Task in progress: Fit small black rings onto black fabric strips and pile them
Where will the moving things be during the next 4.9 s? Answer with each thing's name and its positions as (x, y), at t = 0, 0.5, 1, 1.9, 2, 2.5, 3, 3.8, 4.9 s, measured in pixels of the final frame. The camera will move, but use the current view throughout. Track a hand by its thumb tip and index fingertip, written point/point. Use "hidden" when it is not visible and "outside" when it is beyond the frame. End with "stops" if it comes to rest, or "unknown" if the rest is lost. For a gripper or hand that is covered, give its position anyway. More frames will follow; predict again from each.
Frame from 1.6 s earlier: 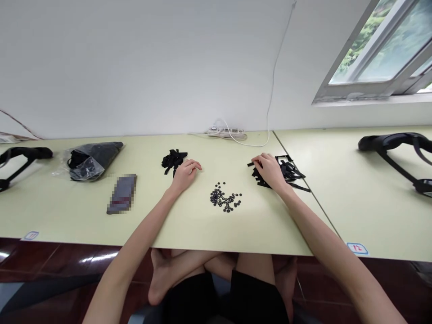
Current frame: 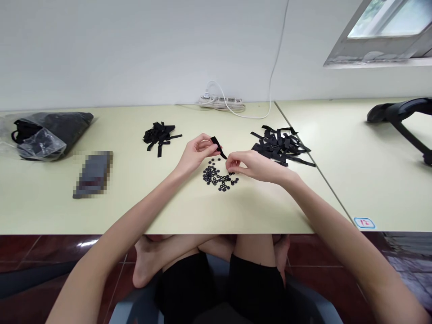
black fabric strip: (218, 147) (223, 151) (225, 153) (226, 154) (226, 154) (226, 158) (227, 154) (227, 153) (225, 146)
small black ring: (227, 165) (224, 156) hidden hidden hidden hidden hidden hidden hidden
left hand: (221, 145)/(214, 147) (223, 146)/(219, 150) (226, 150)/(223, 150) (227, 151)/(222, 149) (227, 153)/(222, 149) (228, 159)/(223, 152) (228, 153)/(222, 152) (228, 152)/(222, 147) (225, 148)/(222, 149)
right hand: (228, 169)/(229, 174) (225, 157)/(225, 160) (226, 155)/(225, 157) (225, 150)/(226, 148) (225, 150)/(227, 147) (228, 144)/(229, 147) (227, 148)/(227, 149) stops

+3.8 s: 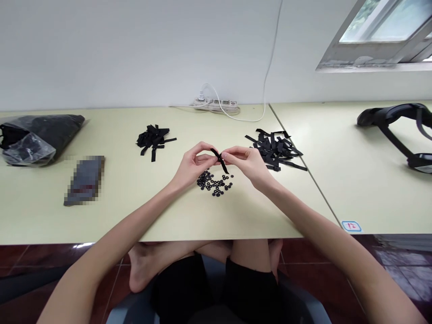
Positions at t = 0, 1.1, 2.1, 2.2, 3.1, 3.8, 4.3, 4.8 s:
small black ring: hidden hidden hidden hidden hidden hidden (222, 177) (220, 164)
right hand: (220, 155)/(220, 157) (221, 152)/(222, 156) (221, 153)/(218, 162) (221, 154)/(218, 161) (220, 155)/(221, 159) (220, 155)/(219, 157) (224, 179)/(222, 179) (218, 166)/(220, 168)

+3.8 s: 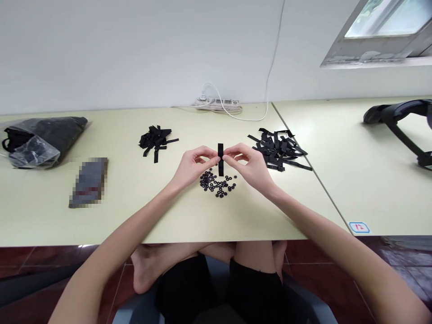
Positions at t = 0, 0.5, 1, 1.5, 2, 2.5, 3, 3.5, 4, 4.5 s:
black fabric strip: (221, 159) (217, 159) (219, 160) (220, 160) (220, 161) (222, 163) (221, 165) (218, 157) (222, 151) (220, 158)
small black ring: hidden (225, 178) (223, 165) (220, 160) hidden hidden hidden hidden hidden hidden
right hand: (223, 156)/(222, 158) (227, 180)/(225, 180) (222, 166)/(223, 168) (222, 160)/(222, 163) (222, 159)/(223, 160) (221, 158)/(224, 155) (222, 161)/(220, 156) (223, 155)/(226, 151) (222, 158)/(223, 156) (224, 160)/(225, 161)

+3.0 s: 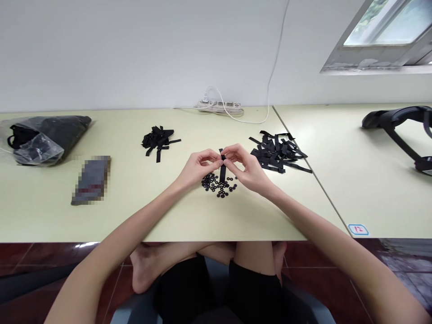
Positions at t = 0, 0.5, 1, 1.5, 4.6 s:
black fabric strip: (223, 166) (220, 158) (224, 151) (223, 158) hidden
left hand: (228, 161)/(220, 165) (226, 157)/(219, 159) (226, 159)/(222, 161) (226, 161)/(222, 159) (242, 158)/(246, 158)

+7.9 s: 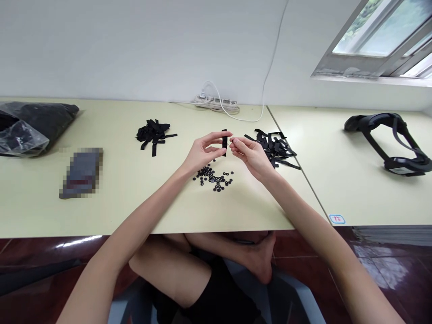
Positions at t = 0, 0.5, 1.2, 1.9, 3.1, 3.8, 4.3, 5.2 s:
black fabric strip: (225, 142) (227, 148) (223, 146) (226, 144) (230, 144) (234, 150) (229, 154) (231, 154)
small black ring: hidden hidden hidden hidden hidden hidden (229, 173) (234, 150)
left hand: (227, 150)/(231, 136) (230, 152)/(233, 139) (226, 144)/(230, 139) (231, 149)/(232, 138) (230, 148)/(228, 146) (230, 146)/(232, 146) (227, 151)/(227, 153) (227, 152)/(228, 153)
right hand: (232, 139)/(228, 142) (228, 144)/(227, 146) (226, 145)/(227, 145) (226, 147)/(227, 147) (227, 146)/(230, 146) (236, 148)/(232, 150) (230, 173)/(228, 174) (233, 148)/(233, 151)

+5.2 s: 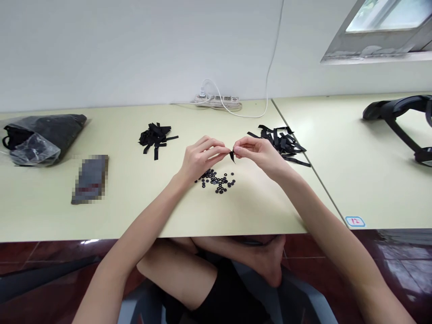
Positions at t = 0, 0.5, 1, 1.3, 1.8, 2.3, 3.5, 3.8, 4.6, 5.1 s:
black fabric strip: (232, 155) (233, 156) (232, 151) (228, 149) (227, 152) (231, 145) (226, 149) (224, 152) (228, 152) (231, 152)

